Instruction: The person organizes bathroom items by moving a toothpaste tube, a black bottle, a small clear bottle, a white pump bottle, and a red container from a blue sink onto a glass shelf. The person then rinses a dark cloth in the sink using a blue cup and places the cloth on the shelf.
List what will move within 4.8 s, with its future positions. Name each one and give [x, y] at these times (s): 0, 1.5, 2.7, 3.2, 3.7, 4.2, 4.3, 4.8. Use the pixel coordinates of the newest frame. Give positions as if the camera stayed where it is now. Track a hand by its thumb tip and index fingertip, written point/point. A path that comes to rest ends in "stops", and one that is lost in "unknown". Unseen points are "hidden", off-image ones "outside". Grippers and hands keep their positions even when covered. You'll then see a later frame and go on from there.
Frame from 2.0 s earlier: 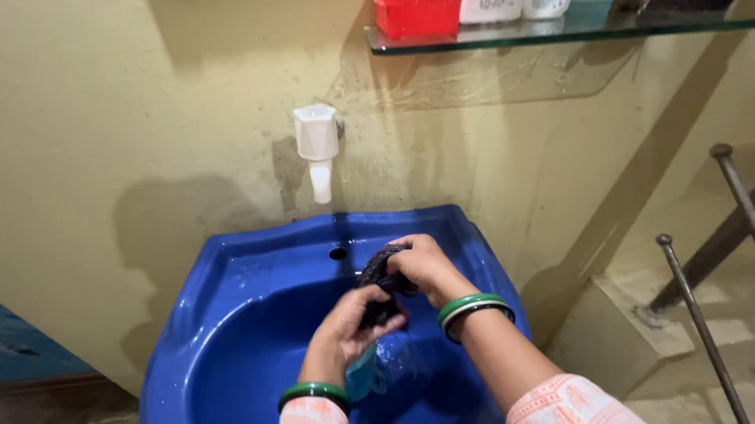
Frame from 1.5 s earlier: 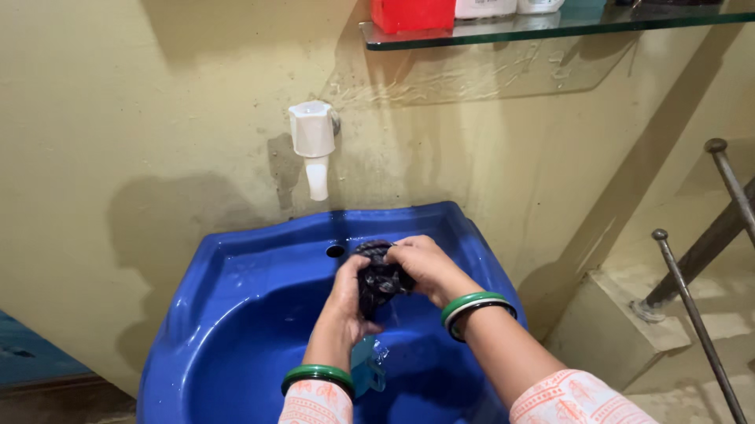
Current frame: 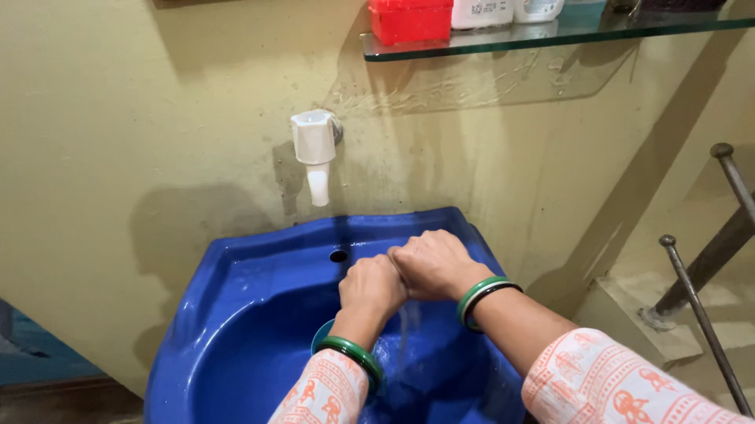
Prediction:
dark striped cloth: [399, 273] [371, 319] [411, 297] [407, 271] [393, 290] [422, 275] [423, 272] [417, 283]
left hand: [404, 281]/[387, 277] [404, 313]/[400, 308] [396, 305]/[393, 305] [388, 288]/[391, 237] [422, 304]/[409, 294] [417, 278]/[408, 278] [418, 275]/[409, 278] [406, 290]/[401, 286]
right hand: [406, 280]/[411, 269] [403, 292]/[371, 266] [439, 317]/[433, 314] [404, 278]/[405, 241] [408, 289]/[380, 265] [421, 270]/[424, 260] [425, 270]/[428, 261] [429, 290]/[429, 288]

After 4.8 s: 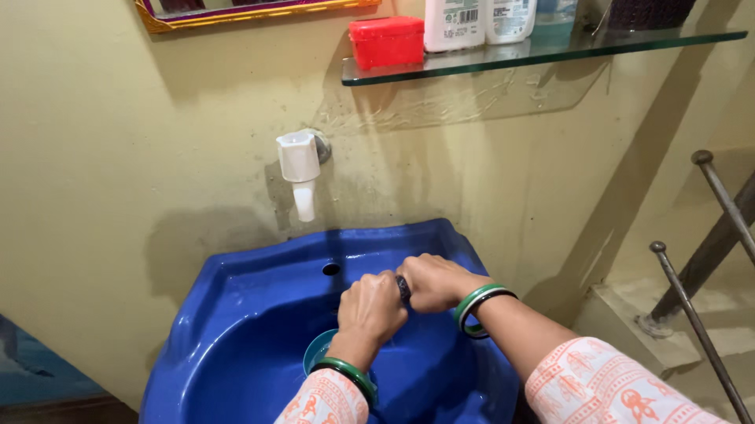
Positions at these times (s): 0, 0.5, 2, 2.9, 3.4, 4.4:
dark striped cloth: [403, 290] [413, 282] [435, 289] [442, 318] [462, 290] [559, 293]
left hand: [393, 296]/[389, 293] [403, 294]/[424, 265] [433, 294]/[422, 297] [421, 306]/[418, 303] [462, 309]/[431, 294] [563, 203]/[526, 215]
right hand: [414, 296]/[415, 294] [434, 321]/[434, 307] [446, 292]/[445, 286] [469, 356]/[471, 335] [473, 302]/[455, 279] [563, 175]/[560, 191]

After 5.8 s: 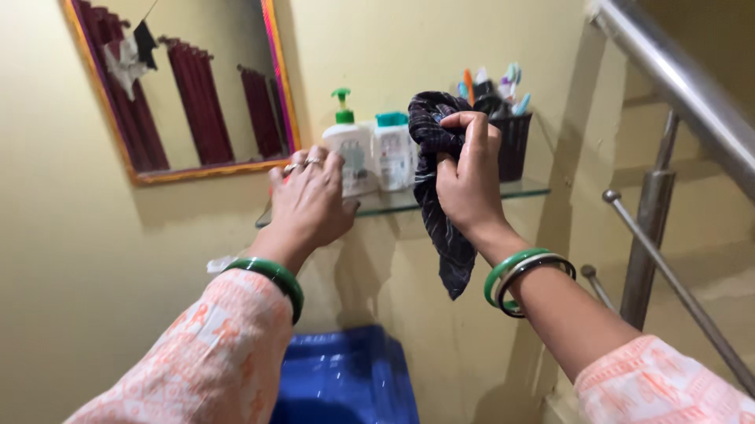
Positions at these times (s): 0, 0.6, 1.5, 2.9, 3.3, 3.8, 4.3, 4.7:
dark striped cloth: [439, 188] [462, 213] [439, 219] [346, 230] [330, 228] [307, 230] [290, 233] [424, 193]
red plastic soap box: [278, 184] [278, 184] [278, 184] [276, 175] [262, 176] [267, 179] [270, 183] [284, 183]
left hand: [352, 204]/[335, 163] [362, 183]/[342, 182] [355, 171]/[353, 158] [289, 177]/[268, 163] [272, 177]/[254, 166] [275, 180]/[262, 167] [291, 186]/[269, 172] [306, 180]/[283, 166]
right hand: [449, 159]/[452, 124] [457, 181]/[450, 155] [388, 193]/[407, 184] [301, 215]/[315, 200] [275, 225]/[291, 203] [280, 237]/[259, 222] [318, 228]/[288, 236] [410, 164]/[384, 164]

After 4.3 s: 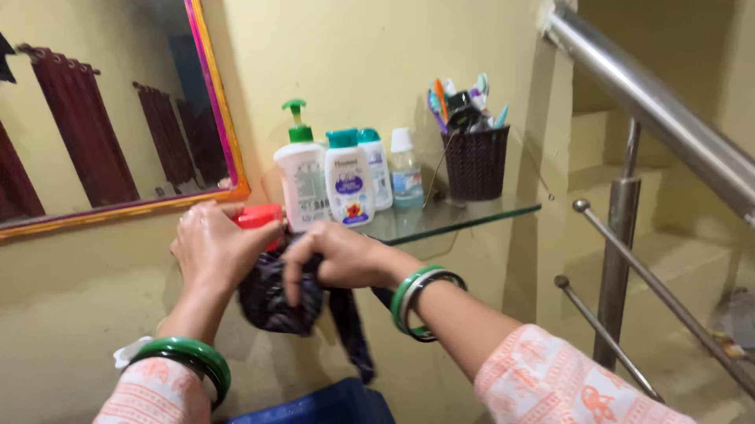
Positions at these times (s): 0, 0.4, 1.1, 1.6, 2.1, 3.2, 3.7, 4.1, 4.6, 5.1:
dark striped cloth: [295, 292] [467, 223] [429, 232] [481, 226] [544, 251] [498, 412] outside outside hidden hidden
red plastic soap box: [257, 224] [276, 222] [266, 224] [266, 224] [266, 224] [266, 224] [266, 224] [266, 224] hidden hidden
left hand: [282, 224]/[247, 208] [300, 215]/[264, 198] [368, 208]/[366, 207] [413, 229]/[417, 200] [417, 246]/[430, 217] [492, 371]/[470, 362] outside/[343, 404] outside outside outside
right hand: [332, 280]/[295, 297] [450, 189]/[415, 190] [360, 257]/[366, 238] [446, 240]/[432, 218] [552, 230]/[532, 215] [500, 394]/[473, 344] [426, 419]/[399, 376] outside outside outside

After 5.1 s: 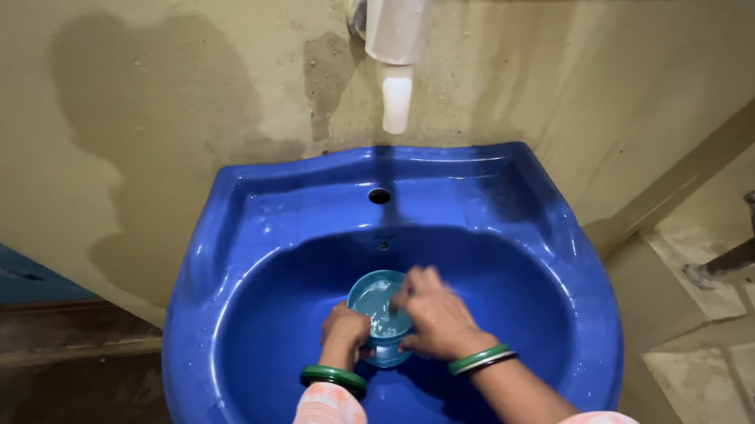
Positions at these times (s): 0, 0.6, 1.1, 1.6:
light blue plastic mug: [381, 313] [343, 268] [371, 217] [420, 187]
left hand: [362, 322]/[360, 307] [300, 243]/[301, 247] [321, 243]/[319, 231] [383, 250]/[383, 255]
right hand: [406, 346]/[399, 311] [351, 264]/[348, 230] [349, 224]/[329, 208] [370, 240]/[374, 239]

